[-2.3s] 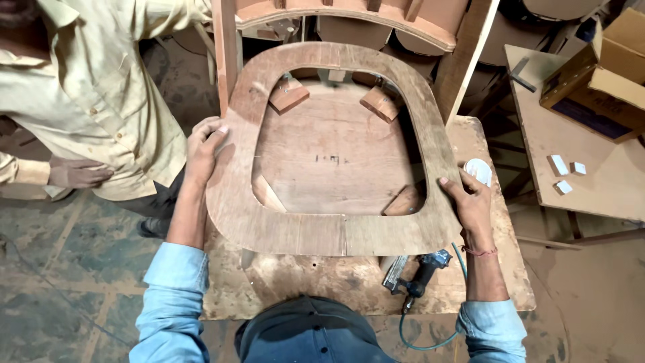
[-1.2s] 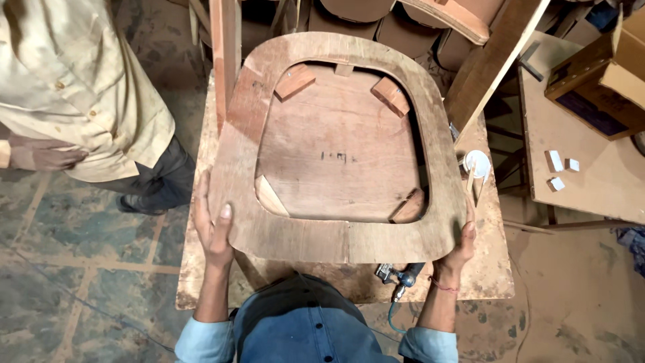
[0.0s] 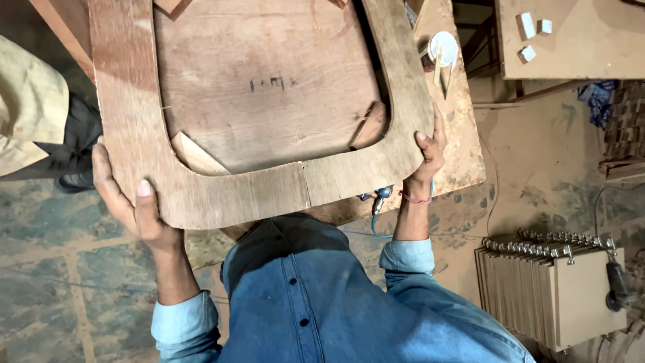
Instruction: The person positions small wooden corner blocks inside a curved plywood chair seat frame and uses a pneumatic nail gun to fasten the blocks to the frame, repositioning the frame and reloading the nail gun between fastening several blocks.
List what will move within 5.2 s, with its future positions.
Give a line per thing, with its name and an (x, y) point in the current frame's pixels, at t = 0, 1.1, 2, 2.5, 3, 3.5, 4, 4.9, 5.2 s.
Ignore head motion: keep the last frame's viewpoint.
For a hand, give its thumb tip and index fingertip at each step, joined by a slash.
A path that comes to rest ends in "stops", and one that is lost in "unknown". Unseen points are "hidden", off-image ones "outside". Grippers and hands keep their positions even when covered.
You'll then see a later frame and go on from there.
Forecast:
curved plywood seat ring: (262, 86) (247, 98) (248, 91) (246, 104) (249, 114) (249, 110) (245, 98) (256, 98) (258, 105)
left hand: (143, 182)/(101, 148) (125, 206)/(78, 162) (122, 208)/(70, 164) (122, 215)/(72, 167) (117, 210)/(73, 172) (115, 211)/(69, 170) (117, 215)/(67, 169) (110, 217)/(65, 172) (115, 223)/(69, 176)
right hand: (421, 135)/(429, 97) (415, 148)/(422, 111) (421, 148)/(427, 108) (431, 144)/(428, 108) (428, 148)/(430, 113) (425, 148)/(426, 110) (428, 149)/(427, 109) (431, 155)/(434, 112) (433, 160)/(438, 115)

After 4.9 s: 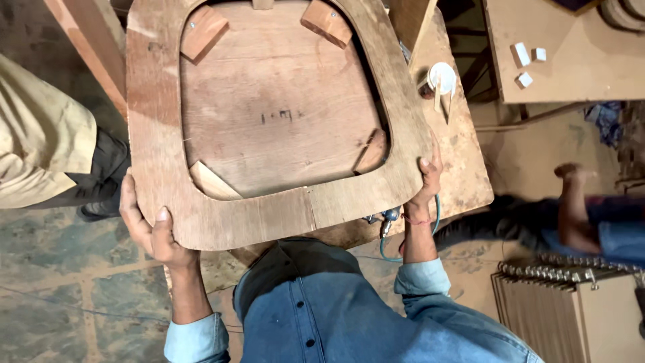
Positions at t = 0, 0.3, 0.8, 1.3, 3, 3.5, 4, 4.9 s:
curved plywood seat ring: (277, 116) (279, 122) (281, 131) (278, 137) hidden hidden (359, 114) (288, 157)
blue pneumatic nail gun: (385, 218) (385, 218) (385, 218) (385, 218) (390, 192) (389, 191) (398, 192) (503, 203)
left hand: (162, 210)/(128, 175) (165, 216)/(131, 180) (165, 218)/(129, 183) (161, 224)/(126, 187) unknown
right hand: (424, 160)/(424, 126) (425, 164)/(428, 129) (427, 166)/(427, 131) (443, 161)/(430, 135) (398, 201)/(412, 196) (397, 206)/(413, 196) (401, 199)/(417, 187) (486, 223)/(491, 210)

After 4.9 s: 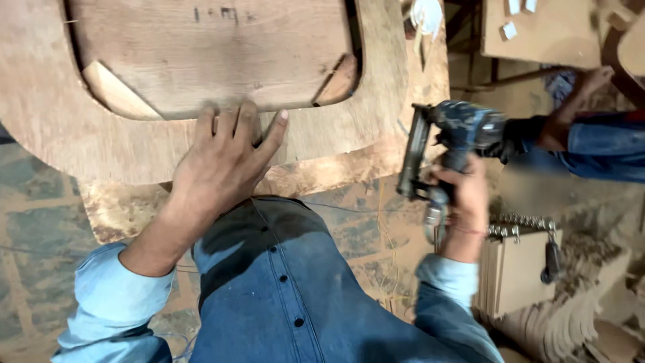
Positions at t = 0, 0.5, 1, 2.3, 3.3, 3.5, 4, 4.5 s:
curved plywood seat ring: (207, 61) (206, 53) (205, 52) (221, 30) (230, 10) (233, 13) (235, 15) (240, 21)
blue pneumatic nail gun: (451, 149) (411, 167) (387, 157) (367, 175) outside outside (29, 243) (42, 244)
left hand: (262, 153)/(281, 112) (252, 155)/(273, 115) (247, 154)/(270, 114) (244, 162)/(255, 117) (49, 149)/(4, 112) (49, 149)/outside (56, 150)/(0, 112) (56, 152)/(3, 114)
right hand: (432, 169)/(439, 156) (429, 211)/(425, 201) (411, 204)/(397, 179) (399, 209)/(403, 201) (185, 219)/(166, 205) (198, 213)/(181, 203) (225, 215)/(218, 199) (228, 224)/(206, 207)

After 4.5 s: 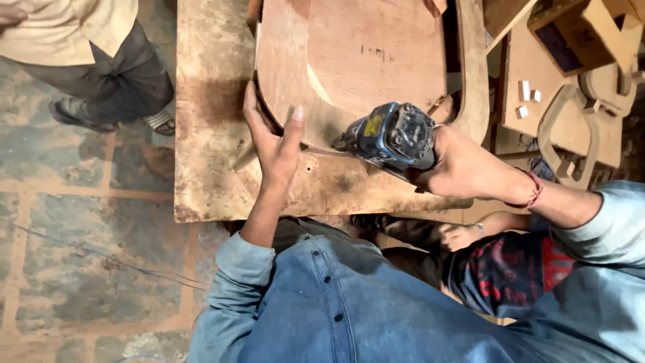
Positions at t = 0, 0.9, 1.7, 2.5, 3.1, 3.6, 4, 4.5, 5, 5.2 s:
curved plywood seat ring: (373, 63) (362, 72) (371, 98) (371, 98) (371, 98) (385, 90) (398, 89) (408, 66) (415, 58) (413, 56)
blue pneumatic nail gun: (389, 140) (421, 134) (512, 194) (493, 163) (546, 150) (444, 159) (431, 143) (425, 103) (392, 91) (400, 103)
left hand: (298, 112)/(254, 84) (292, 116)/(251, 92) (468, 209)/(468, 201) (493, 173)/(493, 157) (402, 148)/(391, 137) (324, 104)/(295, 83) (333, 106)/(301, 82) (316, 79)/(297, 67) (322, 43)/(321, 41) (321, 44)/(321, 40)
right hand: (425, 175)/(408, 162) (423, 179)/(430, 172) (512, 199)/(500, 186) (483, 178)/(470, 168) (540, 166)/(528, 162) (450, 184)/(447, 152) (444, 168)/(424, 144) (428, 133)/(415, 97) (415, 124)/(392, 96) (421, 132)/(401, 110)

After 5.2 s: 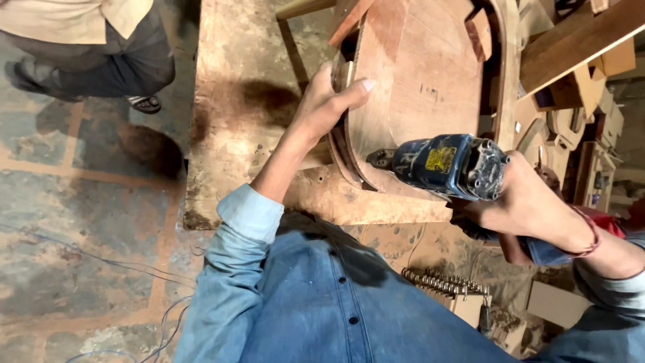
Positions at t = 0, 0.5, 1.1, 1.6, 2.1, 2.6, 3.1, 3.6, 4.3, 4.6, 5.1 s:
curved plywood seat ring: (431, 91) (426, 98) (428, 83) (429, 84) (427, 82) (416, 89) (365, 84) (341, 78) (405, 89) (362, 95) (355, 92)
blue pneumatic nail gun: (443, 167) (434, 165) (441, 102) (438, 66) (420, 97) (476, 133) (565, 160) (506, 168) (522, 177) (522, 190) (556, 88)
left hand: (366, 84)/(356, 70) (360, 88)/(349, 70) (356, 126)/(338, 108) (355, 122)/(340, 104) (357, 155)/(331, 117) (335, 157)/(319, 121) (287, 156)/(274, 108) (283, 153)/(267, 102) (475, 45)/(486, 33) (482, 1)/outside outside
right hand: (464, 204)/(443, 174) (456, 201)/(448, 190) (444, 143)/(436, 111) (441, 113)/(428, 82) (436, 132)/(428, 112) (474, 167)/(476, 152) (549, 189)/(551, 184) (519, 193)/(518, 187) (511, 194)/(512, 201) (508, 200)/(505, 203) (546, 107)/(542, 102)

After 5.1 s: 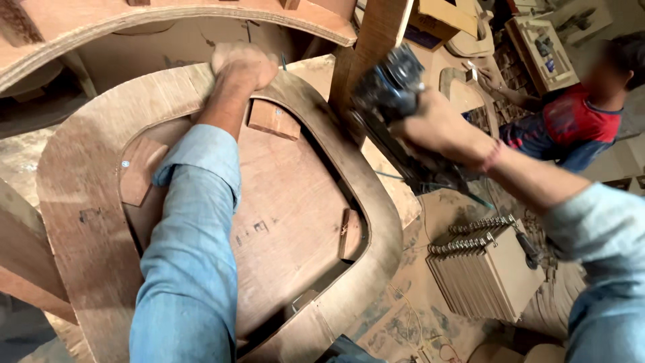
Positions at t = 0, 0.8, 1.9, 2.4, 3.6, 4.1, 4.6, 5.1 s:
curved plywood seat ring: (222, 222) (221, 214) (236, 218) (243, 215) (240, 217) (243, 215) stops
blue pneumatic nail gun: (395, 106) (386, 122) (388, 130) (313, 77) (323, 70) (308, 66) (272, 66) (278, 68)
left hand: (272, 51)/(255, 58) (274, 53)/(257, 62) (266, 46)/(244, 50) (245, 43)/(215, 44) (243, 38)/(216, 48) (223, 33)/(213, 43) (223, 32)/(215, 34) (221, 31)/(214, 32)
right hand: (398, 132)/(393, 124) (392, 143)/(397, 150) (380, 146)/(387, 145) (292, 56)/(311, 89) (302, 60)/(321, 89) (292, 50)/(307, 80) (254, 49)/(273, 81) (258, 50)/(281, 82)

